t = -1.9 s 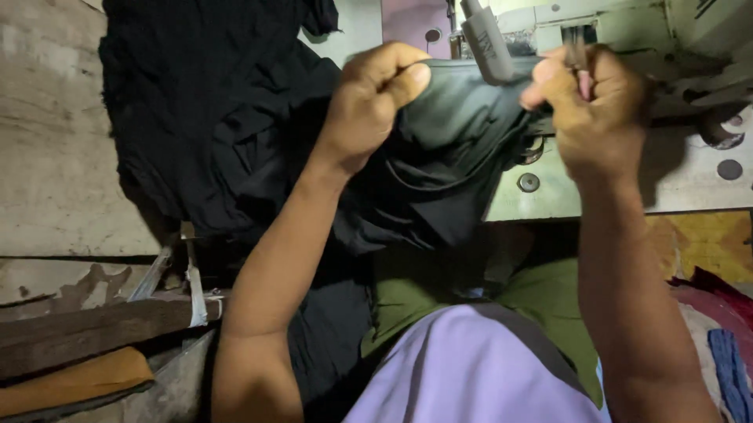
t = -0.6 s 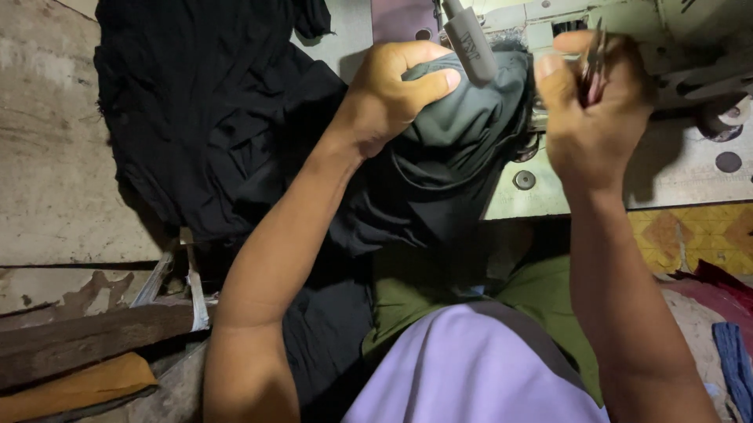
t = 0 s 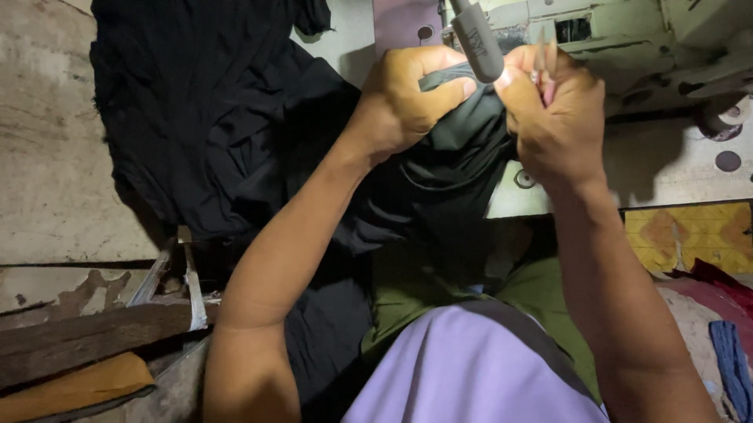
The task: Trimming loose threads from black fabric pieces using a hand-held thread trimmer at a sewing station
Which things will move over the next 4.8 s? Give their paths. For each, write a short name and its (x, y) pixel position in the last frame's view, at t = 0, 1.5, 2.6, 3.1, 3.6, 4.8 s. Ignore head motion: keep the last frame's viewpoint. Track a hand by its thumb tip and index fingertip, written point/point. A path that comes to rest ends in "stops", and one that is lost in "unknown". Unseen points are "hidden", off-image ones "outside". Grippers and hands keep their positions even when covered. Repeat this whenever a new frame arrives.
black fabric garment: (435, 170) (432, 173) (425, 179) (415, 180) (426, 188) (432, 171)
pink-handled thread snips: (546, 73) (567, 56) (542, 136) (539, 111) (592, 79) (584, 95)
left hand: (468, 86)/(465, 96) (470, 98)/(463, 103) (91, 30)/(103, 47) (373, 92)/(393, 99) (412, 101)/(409, 123) (358, 88)/(342, 100)
right hand: (502, 71)/(503, 102) (541, 46)/(535, 57) (514, 124)/(509, 143) (504, 101)/(495, 128) (549, 75)/(543, 104) (546, 81)/(538, 105)

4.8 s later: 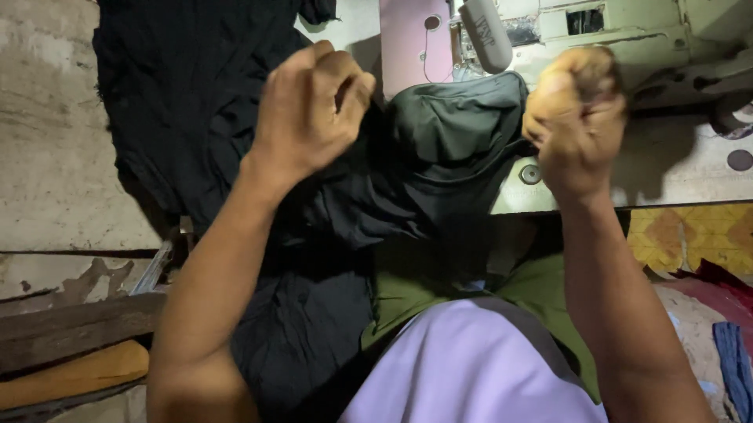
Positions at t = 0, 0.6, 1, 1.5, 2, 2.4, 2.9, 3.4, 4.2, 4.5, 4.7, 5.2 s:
black fabric garment: (435, 165) (439, 160) (441, 160) (439, 161) (439, 161) (439, 161) (442, 161) (445, 161) (424, 190) (421, 196) stops
pink-handled thread snips: (594, 89) (539, 81) (545, 66) (518, 104) (518, 102) (525, 81) (544, 89) (552, 94) (516, 161) (505, 174) (491, 202) (483, 212)
left hand: (362, 78)/(345, 91) (420, 78)/(413, 85) (465, 79)/(437, 93) (463, 85)/(436, 95) (460, 84)/(431, 94) (459, 83)/(430, 92) (462, 81)/(441, 87) (461, 79)/(460, 92) (412, 126)/(400, 127) (404, 173)/(392, 144) (382, 181)/(374, 153) (391, 184)/(400, 197)
right hand: (555, 74)/(546, 99) (514, 66)/(514, 78) (521, 70)/(529, 45) (493, 95)/(497, 117) (493, 92)/(497, 115) (507, 73)/(497, 96) (514, 62)/(515, 71) (537, 102)/(513, 43) (487, 137)/(490, 136) (488, 156)/(484, 154) (479, 193)/(479, 178) (477, 212)/(475, 194)

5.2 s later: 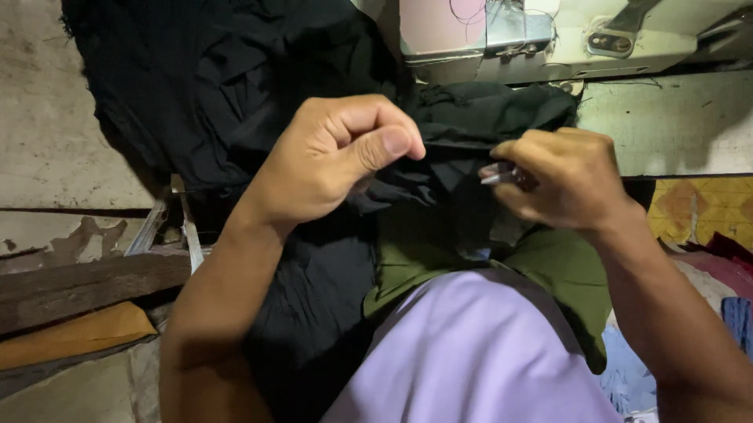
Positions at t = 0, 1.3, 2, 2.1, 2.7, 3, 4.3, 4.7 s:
black fabric garment: (435, 159) (443, 150) (462, 152) (462, 152) (273, 150) (332, 171) (432, 133) (429, 133)
pink-handled thread snips: (506, 175) (495, 103) (574, 222) (566, 219) (464, 259) (570, 148) hidden hidden
left hand: (410, 136)/(419, 154) (380, 193)/(421, 206) (304, 119)/(318, 104) (385, 146)/(391, 120) (122, 55)/(141, 26) outside outside outside
right hand: (498, 174)/(498, 154) (486, 114)/(489, 109) (566, 234)/(556, 211) (556, 225)/(560, 206) (457, 247)/(432, 236) (527, 160)/(547, 126) (561, 19)/(551, 52) (549, 23)/(546, 50)

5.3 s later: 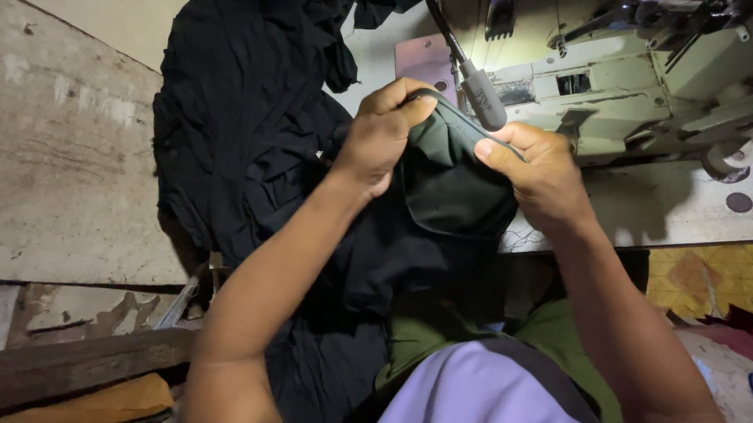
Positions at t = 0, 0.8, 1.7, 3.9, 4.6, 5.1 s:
black fabric garment: (424, 217) (423, 210) (425, 206) (428, 212) (429, 202) (429, 204)
left hand: (433, 102)/(440, 102) (446, 110)/(445, 110) (442, 79)/(437, 72) (455, 80)/(452, 69) (452, 81)/(441, 79) (464, 73)/(450, 67)
right hand: (480, 145)/(480, 160) (504, 188)/(495, 164) (489, 153)/(474, 139) unknown

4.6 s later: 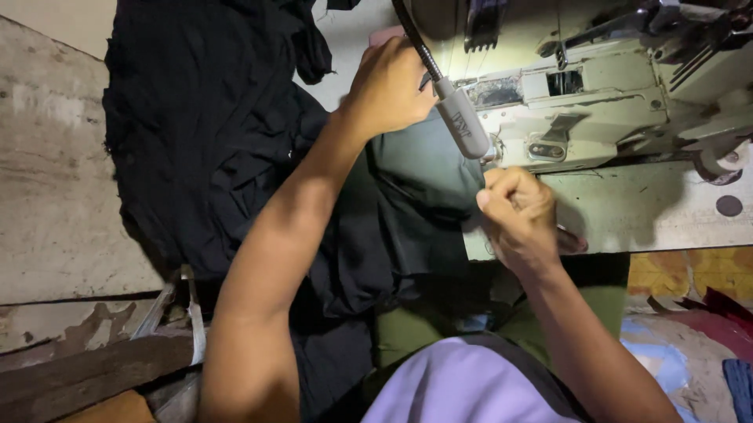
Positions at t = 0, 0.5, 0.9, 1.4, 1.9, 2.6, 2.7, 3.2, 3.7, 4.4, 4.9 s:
black fabric garment: (406, 217) (407, 218) (406, 219) (402, 213) (394, 226) (388, 230) (389, 230) (396, 222) stops
left hand: (430, 81)/(417, 79) (443, 71)/(427, 64) (435, 64)/(426, 44) (421, 67)/(413, 61) (437, 161)/(433, 156) (430, 160)/(425, 163) (416, 155)/(414, 160) (422, 93)/(429, 73) (429, 81)/(429, 68) (432, 72)/(430, 59) (429, 83)/(426, 70)
right hand: (478, 197)/(496, 205) (477, 186)/(486, 199) (473, 184)/(485, 201) (461, 181)/(495, 210) (452, 170)/(479, 203) (457, 173)/(458, 195) (446, 173)/(466, 206) (462, 173)/(474, 206) (475, 196)/(491, 220) stops

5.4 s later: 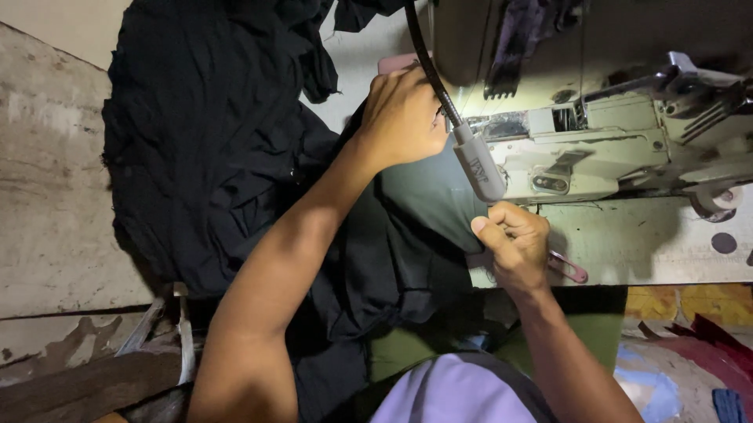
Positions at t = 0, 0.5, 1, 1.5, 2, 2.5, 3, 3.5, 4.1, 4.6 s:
black fabric garment: (406, 241) (403, 245) (404, 246) (386, 233) (399, 273) (400, 283) (412, 266) (420, 268) (416, 276) (407, 251)
left hand: (435, 114)/(437, 104) (436, 112)/(432, 105) (441, 109)/(433, 101) (406, 64)/(407, 53) (431, 194)/(421, 208) (452, 195)/(443, 206) (437, 156)/(414, 172) (447, 170)/(437, 173) (443, 167)/(443, 167) (445, 132)/(442, 125)
right hand: (477, 220)/(495, 243) (469, 223)/(490, 245) (470, 225)/(490, 249) (435, 213)/(438, 232) (477, 241)/(475, 222) (455, 219)/(452, 191) (484, 194)/(490, 216) (490, 199)/(486, 215) (467, 215)/(471, 228) (485, 213)/(477, 196)

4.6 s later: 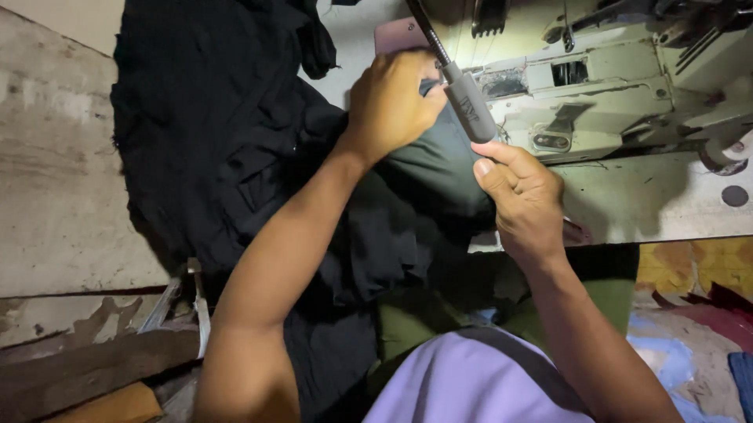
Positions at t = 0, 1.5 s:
left hand: (439, 90)/(436, 84) (433, 62)/(434, 47)

